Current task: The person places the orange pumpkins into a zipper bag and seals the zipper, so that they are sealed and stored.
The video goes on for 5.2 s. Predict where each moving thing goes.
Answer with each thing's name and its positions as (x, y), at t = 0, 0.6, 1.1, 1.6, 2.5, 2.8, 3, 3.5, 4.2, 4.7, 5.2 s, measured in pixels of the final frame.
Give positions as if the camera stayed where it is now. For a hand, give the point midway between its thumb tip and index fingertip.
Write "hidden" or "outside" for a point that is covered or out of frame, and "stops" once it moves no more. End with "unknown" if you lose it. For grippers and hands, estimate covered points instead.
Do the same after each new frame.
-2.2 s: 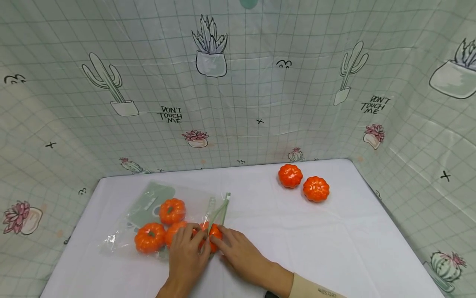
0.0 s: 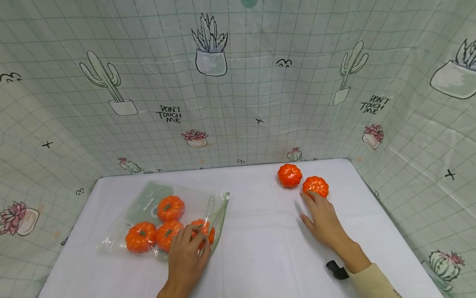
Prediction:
small orange pumpkin: (315, 188) (315, 188) (316, 189) (309, 195) (255, 227) (242, 233) (236, 234) (224, 236) (217, 237) stops
right hand: (301, 204) (321, 193) (319, 191) (311, 196) (259, 227) (247, 232) (239, 233) (227, 235) (219, 236) (215, 237) (222, 237)

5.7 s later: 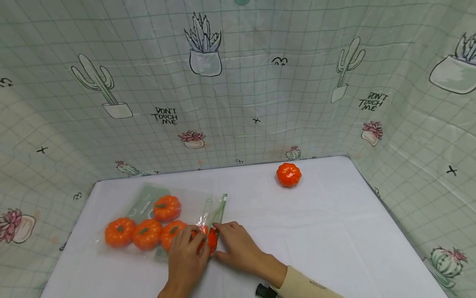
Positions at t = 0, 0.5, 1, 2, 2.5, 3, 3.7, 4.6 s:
small orange pumpkin: (206, 238) (205, 234) (206, 229) (203, 222) (204, 226) stops
right hand: (215, 237) (213, 234) (216, 229) (224, 223) (251, 207) (280, 184) (289, 174) (285, 182)

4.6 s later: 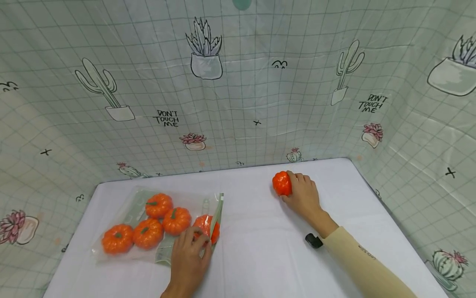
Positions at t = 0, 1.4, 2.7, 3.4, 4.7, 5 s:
small orange pumpkin: (284, 184) (226, 245) (207, 238) (197, 238) (184, 245) (184, 245)
right hand: (286, 184) (229, 242) (217, 236) (213, 241) (232, 231) (236, 231)

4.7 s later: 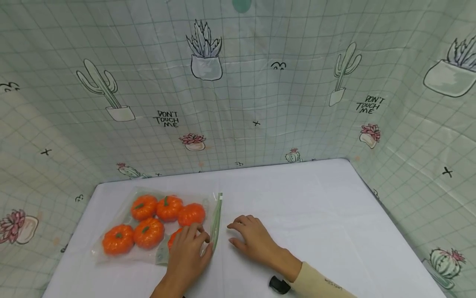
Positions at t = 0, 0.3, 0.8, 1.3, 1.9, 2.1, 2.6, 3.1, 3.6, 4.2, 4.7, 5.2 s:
left hand: (212, 243) (213, 244) (214, 237) (212, 204) (216, 192) stops
right hand: (231, 231) (235, 231) (237, 225) (237, 217) (234, 204) (234, 201) (230, 198) (227, 198) (225, 198) (223, 200) stops

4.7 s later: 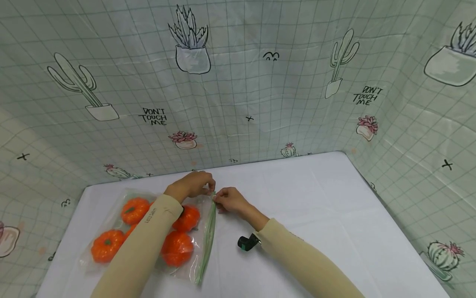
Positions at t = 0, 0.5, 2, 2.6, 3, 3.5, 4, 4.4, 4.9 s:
left hand: (213, 194) (211, 192) (210, 184) (209, 183) (208, 183) (208, 184) (207, 184) (206, 182) (204, 180)
right hand: (216, 199) (215, 197) (214, 196) (213, 200) (213, 203) (213, 210) (214, 217) (214, 225) (215, 234)

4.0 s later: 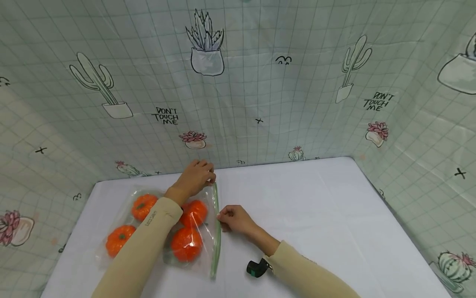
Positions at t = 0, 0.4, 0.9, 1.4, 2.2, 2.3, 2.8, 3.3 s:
left hand: (215, 184) (213, 182) (212, 180) stops
right hand: (221, 217) (221, 224) (222, 234) (223, 241) (225, 257) (225, 259) stops

